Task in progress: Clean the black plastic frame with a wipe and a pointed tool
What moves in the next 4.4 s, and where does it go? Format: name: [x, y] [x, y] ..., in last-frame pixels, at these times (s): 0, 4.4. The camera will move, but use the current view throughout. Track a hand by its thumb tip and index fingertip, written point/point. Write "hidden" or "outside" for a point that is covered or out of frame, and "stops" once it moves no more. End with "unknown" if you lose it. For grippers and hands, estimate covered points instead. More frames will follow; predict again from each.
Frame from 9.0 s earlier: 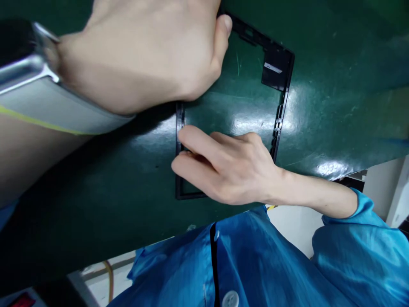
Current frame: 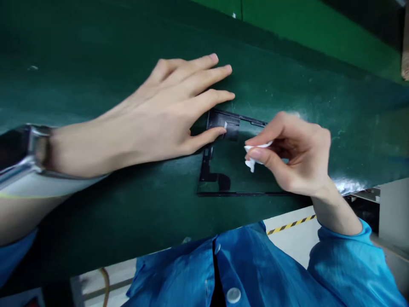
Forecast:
right hand: [246, 147]/[250, 150] [195, 140]/[183, 159]

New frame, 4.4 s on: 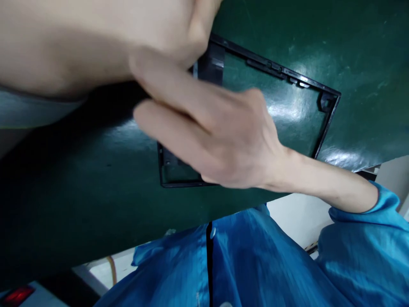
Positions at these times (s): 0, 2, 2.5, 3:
white wipe: hidden [202, 100] [170, 126] [152, 163]
right hand: [152, 91]/[145, 127] [125, 130]/[148, 156] [118, 165]/[185, 185] [159, 166]/[162, 195]

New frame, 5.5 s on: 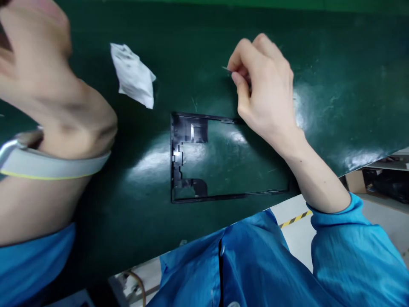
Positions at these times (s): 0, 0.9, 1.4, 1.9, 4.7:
black plastic frame: [230, 159] [221, 224] [190, 230] [190, 230] [185, 220]
pink pointed tool: [229, 70] [272, 85] stops
right hand: [243, 79]/[228, 78] [174, 37]/[240, 111] unknown

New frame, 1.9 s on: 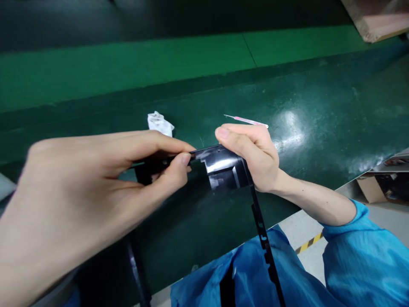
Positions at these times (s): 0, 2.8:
black plastic frame: [201, 247] [197, 240]
left hand: [178, 155]/[180, 156] [179, 153]/[194, 157]
right hand: [195, 117]/[247, 156] [202, 131]/[246, 157]

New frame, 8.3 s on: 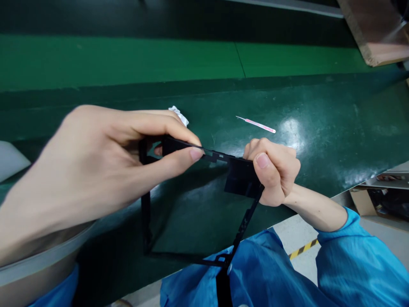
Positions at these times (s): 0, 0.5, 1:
left hand: [202, 151]/[188, 152] [195, 143]/[187, 146] [202, 144]/[189, 148]

